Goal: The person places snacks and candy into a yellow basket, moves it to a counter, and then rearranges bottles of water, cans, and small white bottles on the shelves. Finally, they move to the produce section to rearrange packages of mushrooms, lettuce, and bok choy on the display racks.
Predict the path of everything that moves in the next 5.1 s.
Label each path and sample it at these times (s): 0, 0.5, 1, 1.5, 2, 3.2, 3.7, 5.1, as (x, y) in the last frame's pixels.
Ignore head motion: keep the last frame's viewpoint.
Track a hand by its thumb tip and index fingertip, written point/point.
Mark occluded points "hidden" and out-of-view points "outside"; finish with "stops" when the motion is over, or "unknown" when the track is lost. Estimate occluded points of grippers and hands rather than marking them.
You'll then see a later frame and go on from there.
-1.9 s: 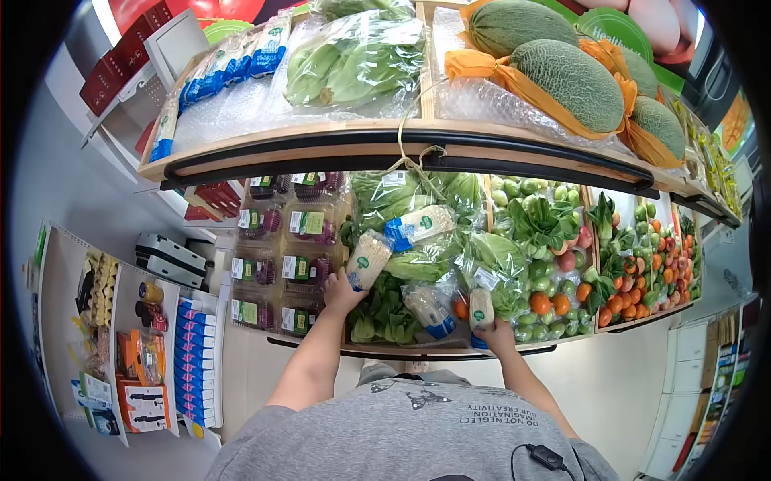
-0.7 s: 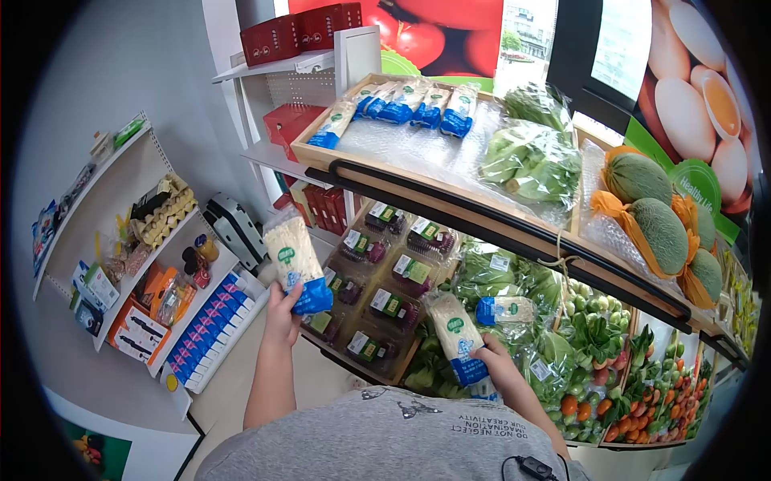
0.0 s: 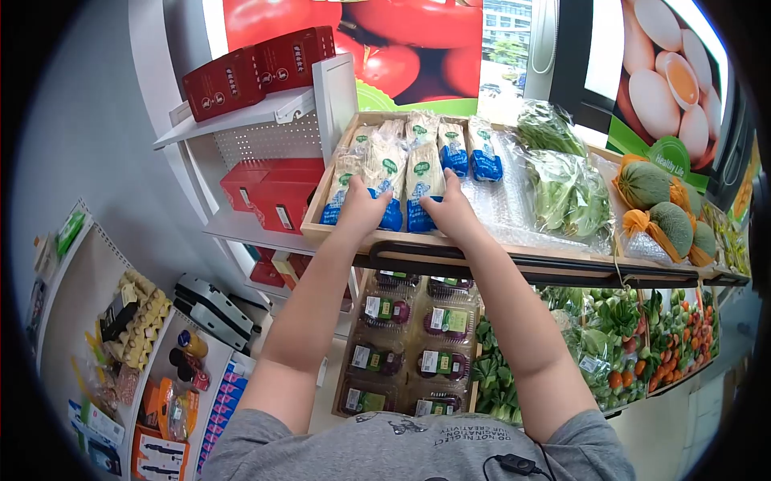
enoki mushroom pack with blue end: (553, 327) (553, 327) (553, 327) (553, 327) (553, 327) (463, 353) (456, 190) (463, 192)
enoki mushroom pack with blue end: (543, 394) (543, 394) (543, 394) (543, 394) (539, 391) (536, 357) (517, 187) (491, 193)
left hand: (389, 192)/(357, 175) (391, 213)/(385, 179) (393, 216)/(375, 187) (491, 365)/(487, 344) (514, 363)/(513, 343) (460, 384)/(447, 350) (473, 217)/(442, 181) (485, 216)/(483, 189)
right hand: (424, 196)/(451, 171) (417, 208)/(442, 184) (529, 270)/(537, 243) (582, 407)/(586, 404) (545, 410)/(554, 393) (566, 377)/(535, 354) (535, 224)/(543, 172) (490, 204)/(506, 184)

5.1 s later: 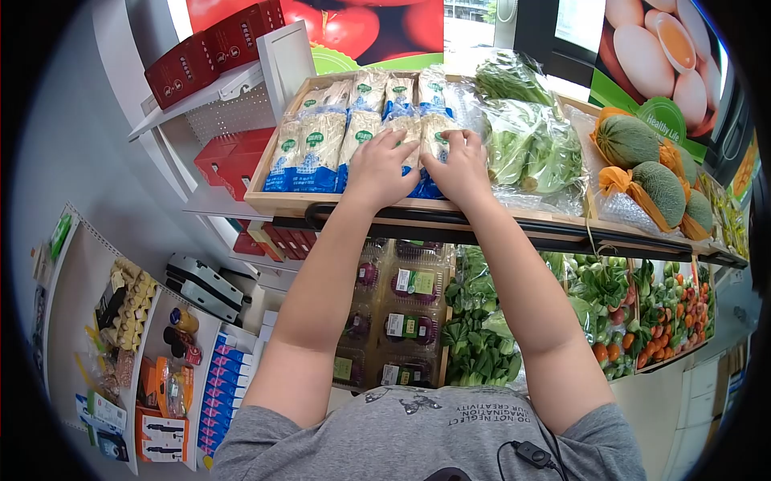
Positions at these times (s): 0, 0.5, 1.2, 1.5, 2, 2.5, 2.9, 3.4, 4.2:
lettuce in clear bag: (573, 327) (573, 327) (573, 327) (573, 327) (573, 327) (573, 327) (572, 327) (579, 331) (540, 371)
lettuce in clear bag: (522, 315) (522, 315) (522, 315) (522, 315) (522, 315) (522, 315) (522, 315) (522, 315) (520, 260)
left hand: (421, 170)/(420, 141) (411, 155)/(400, 124) (417, 188)/(414, 175) (421, 226)/(419, 194) (350, 306)/(338, 287) (405, 341)/(391, 316) (426, 368)/(407, 349) (437, 373)/(423, 353) (546, 351)/(551, 323)
right hand: (427, 157)/(448, 135) (426, 159)/(436, 136) (421, 203)/(432, 176) (417, 247)/(431, 207) (538, 425)/(561, 420) (558, 373)/(578, 361) (583, 340)/(591, 338) (589, 336)/(586, 335) (605, 351)/(603, 330)

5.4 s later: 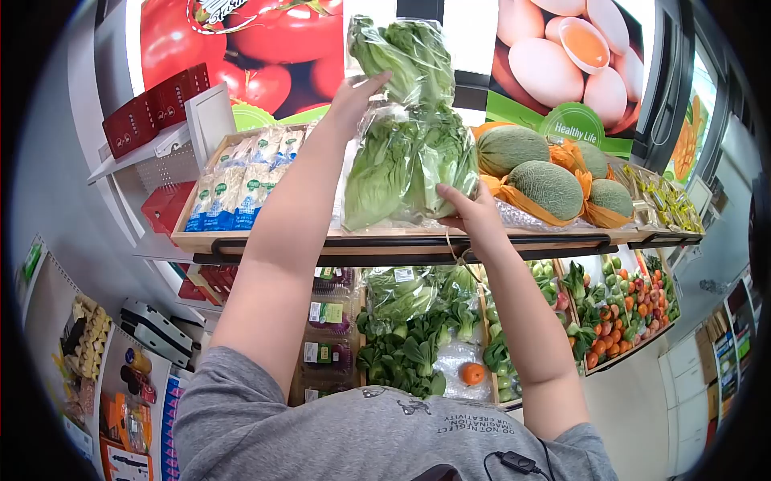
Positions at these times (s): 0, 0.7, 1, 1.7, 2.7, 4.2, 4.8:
lettuce in clear bag: (410, 168) (405, 183) (404, 183) (394, 183) (400, 191) stops
lettuce in clear bag: (401, 60) (392, 107) (397, 108) (387, 117) stops
left hand: (388, 75)/(373, 79) (359, 169)/(355, 153) (372, 125)/(355, 124) (363, 137)/(346, 130) (370, 307)/(358, 277) (375, 296)/(366, 272) (352, 389)/(339, 372)
right hand: (442, 185)/(454, 181) (430, 194)/(463, 164) (433, 191)/(465, 168) (422, 192)/(452, 168) (469, 313)/(481, 293) (472, 301)/(487, 285) (505, 391)/(521, 381)

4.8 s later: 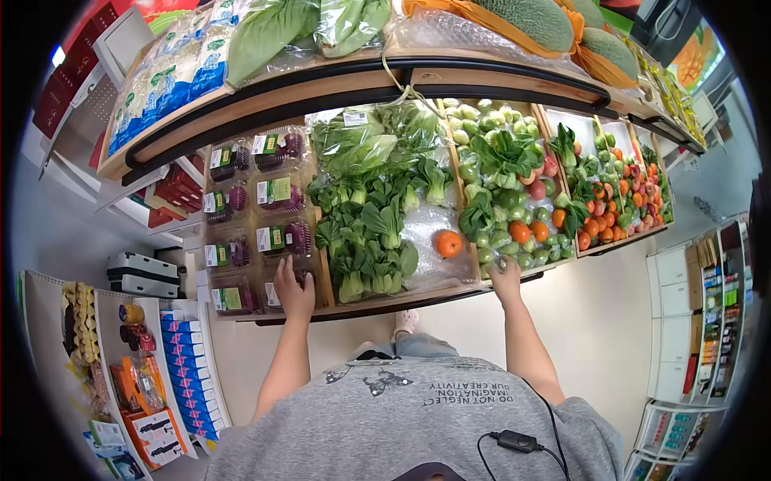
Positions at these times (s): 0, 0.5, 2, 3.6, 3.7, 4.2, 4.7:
orange: (447, 243) (447, 243) (532, 218) (599, 174) stops
bok choy: (564, 144) (564, 144) (564, 144) (582, 149) (590, 147) (589, 170) (515, 239)
bok choy: (583, 171) (583, 171) (583, 171) (589, 143) (599, 147) (594, 161) (564, 176)
left hand: (307, 276)/(289, 257) (337, 288)/(323, 263) (562, 223)/(549, 193) (508, 279)/(492, 276) (513, 262)/(498, 258) (602, 190)/(581, 185) (532, 251)/(504, 256)
right hand: (486, 268)/(504, 257) (503, 312)/(522, 300) (565, 205)/(556, 206) (588, 152)/(577, 160) (593, 154)/(584, 158) (605, 174)/(590, 170) (577, 187)/(564, 189)

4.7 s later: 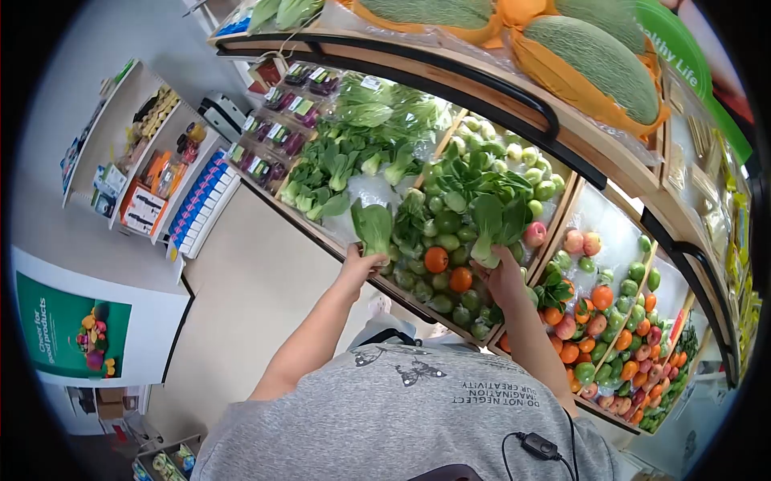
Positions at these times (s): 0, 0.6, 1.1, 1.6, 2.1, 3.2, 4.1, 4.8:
bok choy: (372, 228) (300, 192) (339, 214) stops
bok choy: (494, 225) (371, 222) (361, 229) (362, 222) (360, 231) stops
bok choy: (513, 298) (513, 298) (513, 298) (513, 298) (513, 298) (522, 290) (499, 272) (401, 180)
bok choy: (410, 222) (410, 222) (410, 222) (410, 222) (410, 222) (410, 222) (410, 172) (362, 158)
left hand: (382, 255)/(367, 243) (302, 211)/(295, 201) (335, 238)/(330, 220) (334, 235)/(326, 220) (301, 208)/(296, 195) (364, 202)/(378, 190) (395, 188)/(393, 173) (355, 175)/(354, 167)
right hand: (496, 247)/(485, 240) (361, 239)/(377, 235) (346, 244)/(367, 246) (344, 236)/(372, 241) (343, 258)/(363, 260) (498, 284)/(515, 282) (521, 267)/(525, 270) (381, 190)/(409, 194)

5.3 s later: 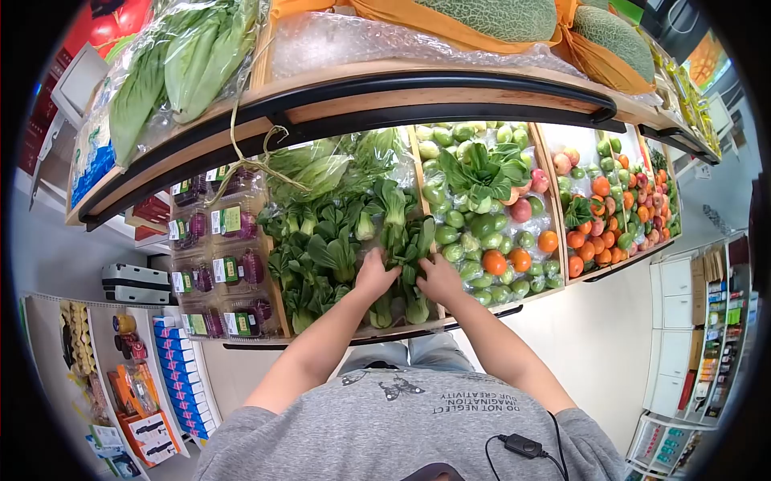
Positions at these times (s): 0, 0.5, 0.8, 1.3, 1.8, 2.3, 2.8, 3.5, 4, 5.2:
large leafy bok choy: (476, 172) (476, 172) (475, 173) (441, 192) (329, 177) (353, 247) (352, 243) (353, 254) stops
bok choy: (510, 164) (510, 164) (510, 164) (510, 164) (510, 164) (510, 164) (510, 164) (499, 159) (413, 185) (416, 191)
left hand: (397, 267)/(382, 251) (386, 254)/(373, 248) (373, 263)/(361, 247) (419, 245)/(401, 227) (353, 205)/(342, 192) (378, 268)/(360, 264) (371, 246)/(365, 244) (348, 300)/(345, 296) (353, 291)/(351, 288) (332, 272)/(332, 268)
right hand: (422, 280)/(423, 262) (443, 262)/(451, 241) (479, 207)/(507, 170) (460, 206)/(462, 191) (444, 243)/(454, 219) (469, 262)/(474, 245) (490, 231)/(499, 212) (477, 174)/(484, 167) (412, 216)/(411, 198) (462, 225)/(474, 197)

